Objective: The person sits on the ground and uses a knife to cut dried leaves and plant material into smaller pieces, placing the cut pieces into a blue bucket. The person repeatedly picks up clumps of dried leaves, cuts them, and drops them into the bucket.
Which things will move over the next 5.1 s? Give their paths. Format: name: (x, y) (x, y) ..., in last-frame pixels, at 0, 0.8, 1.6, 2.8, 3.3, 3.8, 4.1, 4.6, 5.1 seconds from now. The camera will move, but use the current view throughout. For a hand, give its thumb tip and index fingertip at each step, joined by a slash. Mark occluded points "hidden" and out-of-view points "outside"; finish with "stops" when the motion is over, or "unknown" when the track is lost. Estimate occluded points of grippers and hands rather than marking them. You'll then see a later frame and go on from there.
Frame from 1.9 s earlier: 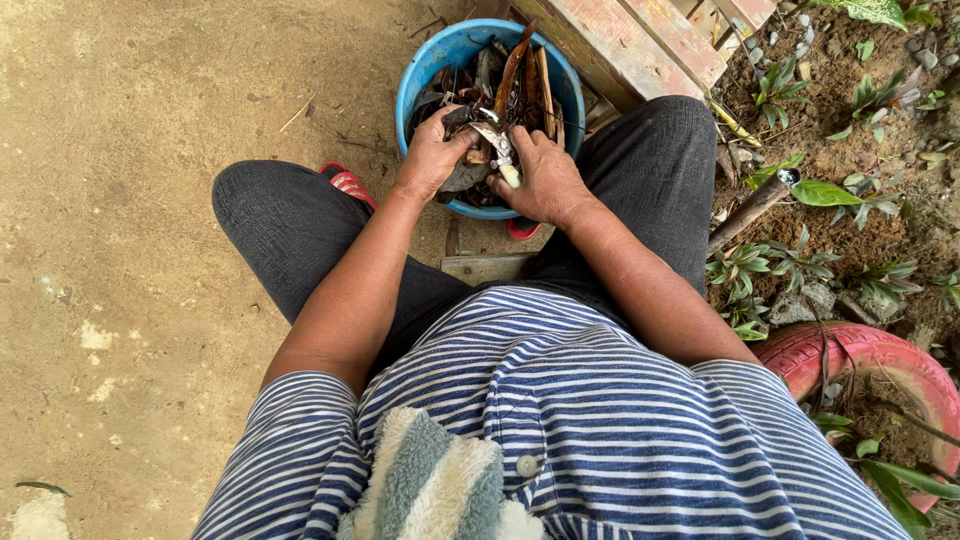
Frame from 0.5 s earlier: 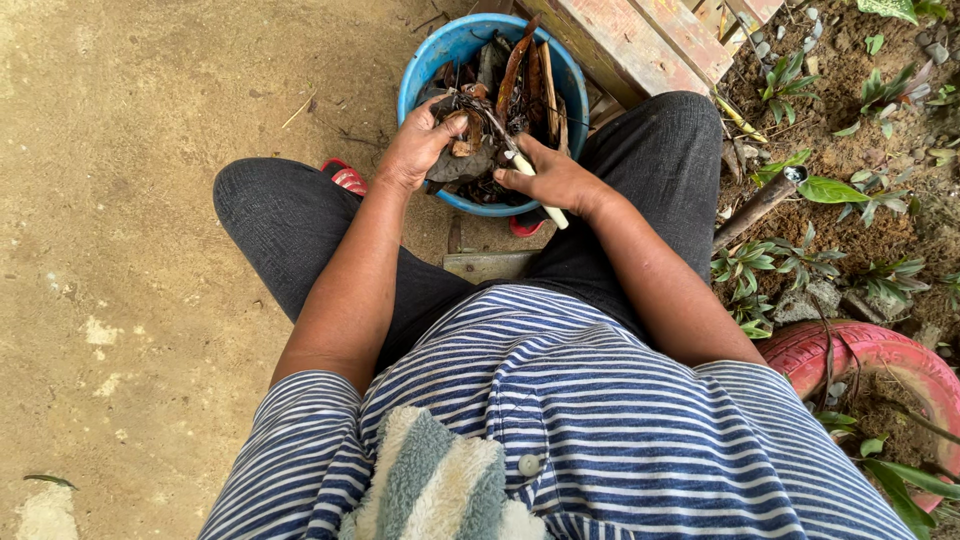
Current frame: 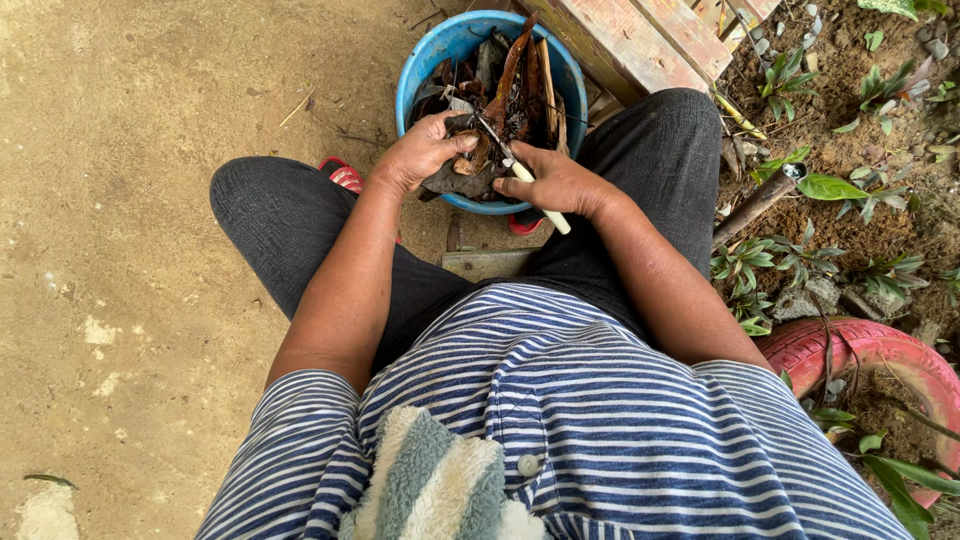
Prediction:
left hand: (478, 139)/(487, 125) (479, 154)/(487, 143) (483, 165)/(480, 152) (482, 156)/(480, 149) (475, 142)/(479, 131) (477, 140)/(478, 138) (471, 136)/(476, 136) (479, 156)/(483, 149) (462, 128)/(463, 110)
right hand: (497, 187)/(497, 156) (502, 184)/(511, 166) (510, 184)/(517, 149) (498, 178)/(507, 168) (496, 196)/(517, 147) (499, 183)/(509, 174) (505, 194)/(519, 163) (512, 193)/(517, 165) (514, 194)/(530, 143)

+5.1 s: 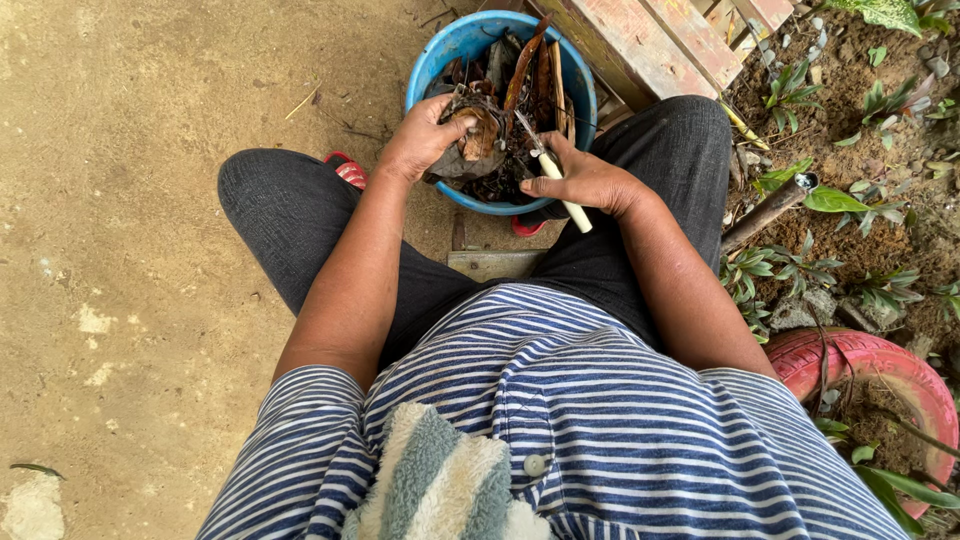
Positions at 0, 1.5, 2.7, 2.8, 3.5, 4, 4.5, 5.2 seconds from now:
white-handled pruning shears: (545, 160) (523, 158) (528, 163) (531, 159) (512, 159) (519, 155) (521, 145) (518, 153)
left hand: (472, 122)/(473, 104) (488, 118)/(482, 102) (496, 138)/(497, 126) (495, 135)/(495, 122) (470, 96)/(477, 81) (472, 104)/(470, 88) (481, 109)/(483, 94) (489, 117)/(494, 104)
right hand: (522, 191)/(540, 141) (510, 182)/(532, 127) (514, 181)/(526, 159) (517, 172)/(525, 157) (495, 176)/(518, 134) (500, 176)/(527, 132) (505, 158)/(516, 151) (501, 166)/(515, 154)

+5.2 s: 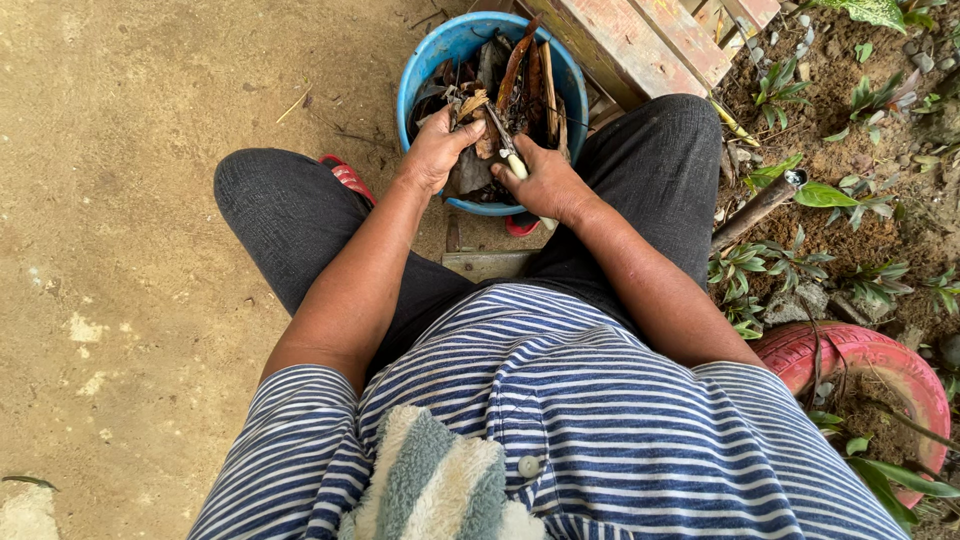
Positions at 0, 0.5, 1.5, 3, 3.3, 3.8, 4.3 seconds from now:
white-handled pruning shears: (511, 158) (523, 159) (529, 176) (522, 118) (513, 108) (495, 114) (535, 153)
clump of dried leaves: (471, 138) (471, 136) (476, 165) (493, 169) (484, 155) (452, 146) (440, 139)
left hand: (482, 122)/(487, 110) (475, 119)/(477, 106) (490, 153)/(492, 141) (489, 107)/(515, 119) (486, 115)/(495, 107) (448, 121)/(458, 124) (439, 117)/(415, 108)
right hand: (495, 170)/(509, 159) (503, 181)/(522, 143) (505, 201)/(526, 141) (507, 126)/(507, 108) (494, 118)/(490, 99) (483, 143)/(487, 110) (541, 144)/(520, 142)

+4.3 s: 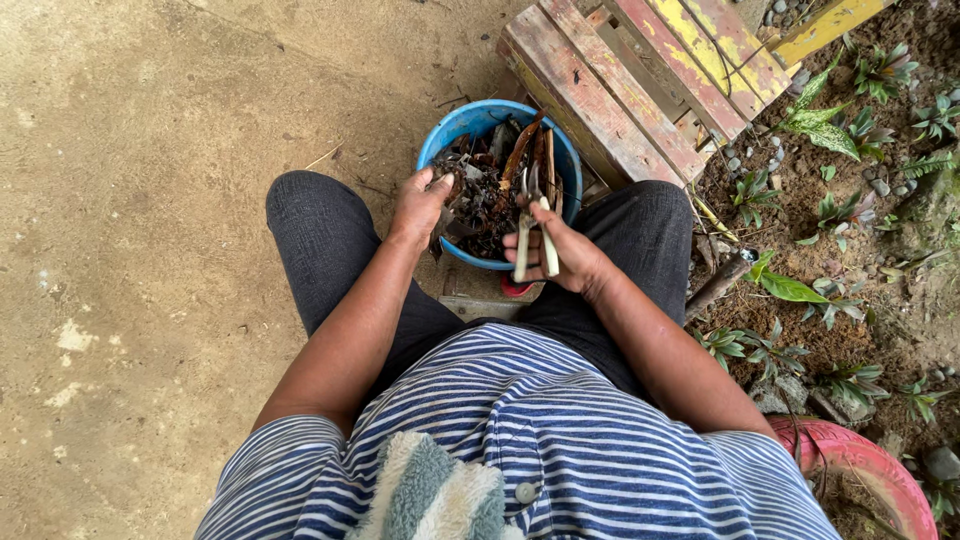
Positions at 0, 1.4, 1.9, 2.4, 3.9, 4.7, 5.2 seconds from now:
white-handled pruning shears: (533, 214) (522, 225) stops
clump of dried leaves: (449, 195) (474, 205) (476, 211) (476, 208) (479, 209) (469, 195) (481, 205)
left hand: (450, 176)/(430, 167) (494, 202)/(495, 191) (493, 213)/(493, 201) (497, 208)/(485, 189) (500, 221)/(489, 193) (486, 190)/(479, 172) (499, 202)/(496, 188)
right hand: (538, 207)/(520, 204) (511, 241)/(522, 220) (517, 257)/(532, 203) (512, 245)/(525, 224) (511, 262)/(529, 214) (511, 254)/(530, 221) (509, 248)/(527, 233)

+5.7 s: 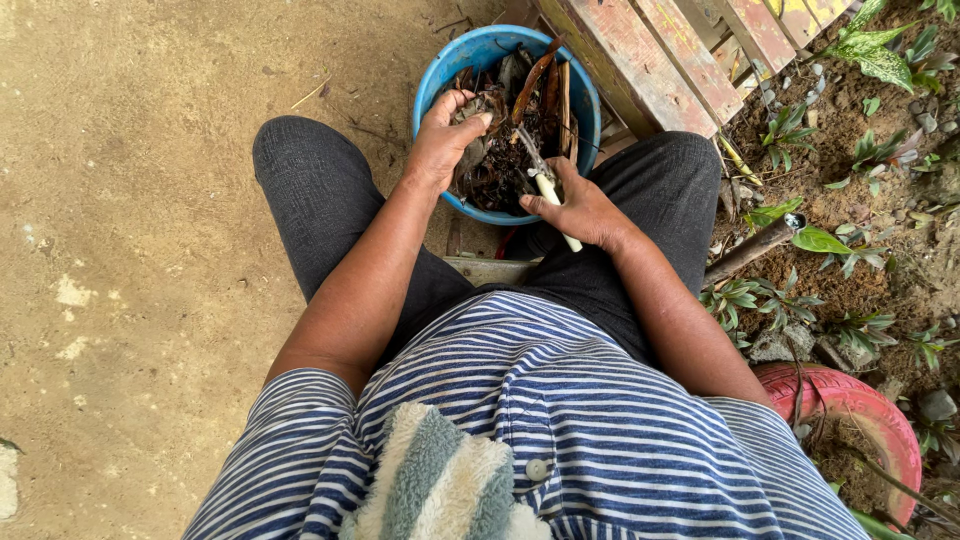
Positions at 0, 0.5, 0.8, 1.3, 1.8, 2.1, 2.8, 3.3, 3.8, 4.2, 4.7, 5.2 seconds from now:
clump of dried leaves: (477, 125) (491, 144) (487, 135) (490, 153) (480, 126) (494, 145) (503, 133) (504, 138) (499, 120) (510, 144) (505, 134) (507, 144)
left hand: (488, 115)/(481, 95) (511, 138)/(506, 120) (506, 136)/(500, 116) (514, 165)/(505, 137) (492, 122)/(484, 102) (513, 146)/(510, 128) (498, 128)/(503, 113) (505, 130)/(508, 118) (488, 114)/(491, 105) (508, 132)/(510, 130) (499, 121)/(502, 111) (511, 139)/(511, 132)
right hand: (522, 201)/(547, 164) (517, 189)/(534, 173) (524, 199)/(547, 161) (525, 206)/(543, 176) (517, 207)/(541, 175) (513, 201)/(541, 168) (518, 181)/(538, 176) (512, 192)/(537, 165) (528, 177)/(535, 172) (521, 185)/(524, 176) (521, 200)/(551, 150) (524, 192)/(546, 180)

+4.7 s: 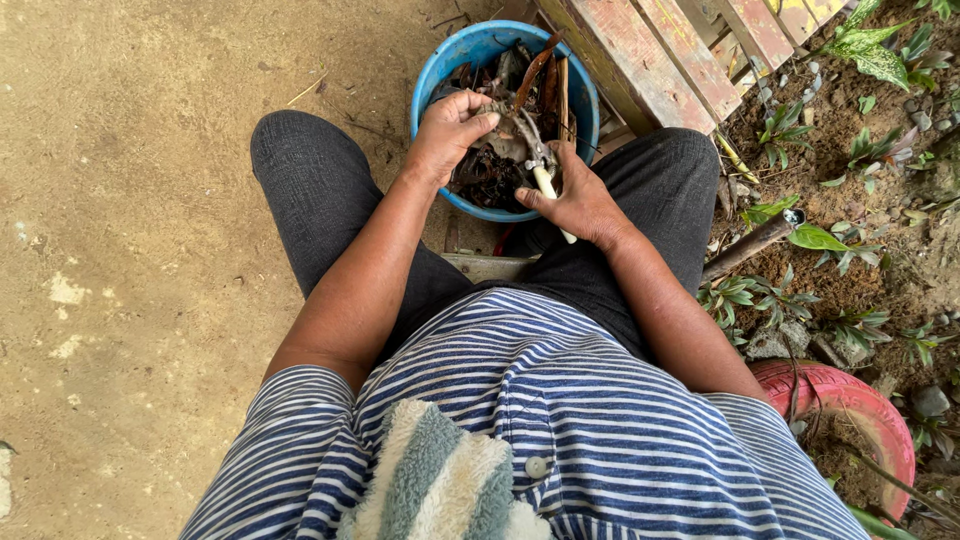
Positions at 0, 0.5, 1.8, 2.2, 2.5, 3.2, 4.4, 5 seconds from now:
white-handled pruning shears: (540, 168) (535, 170) (529, 169) (537, 160) (532, 170) (536, 163) (538, 177) (556, 155)
clump of dried leaves: (502, 131) (504, 140) (507, 133) (501, 130) (484, 118) (500, 127) (499, 129) (488, 120)
left hand: (496, 117)/(499, 107) (508, 136)/(508, 128) (504, 130)/(509, 118) (502, 127)/(509, 120) (486, 106)/(490, 94) (507, 125)/(509, 117) (506, 138)/(503, 118) (493, 121)/(493, 102)
right hand: (518, 196)/(548, 146) (521, 188)/(543, 176) (504, 187)/(538, 154) (513, 177)/(529, 172) (508, 191)/(532, 157) (515, 177)/(530, 178) (513, 201)/(535, 158) (531, 168)/(544, 165)

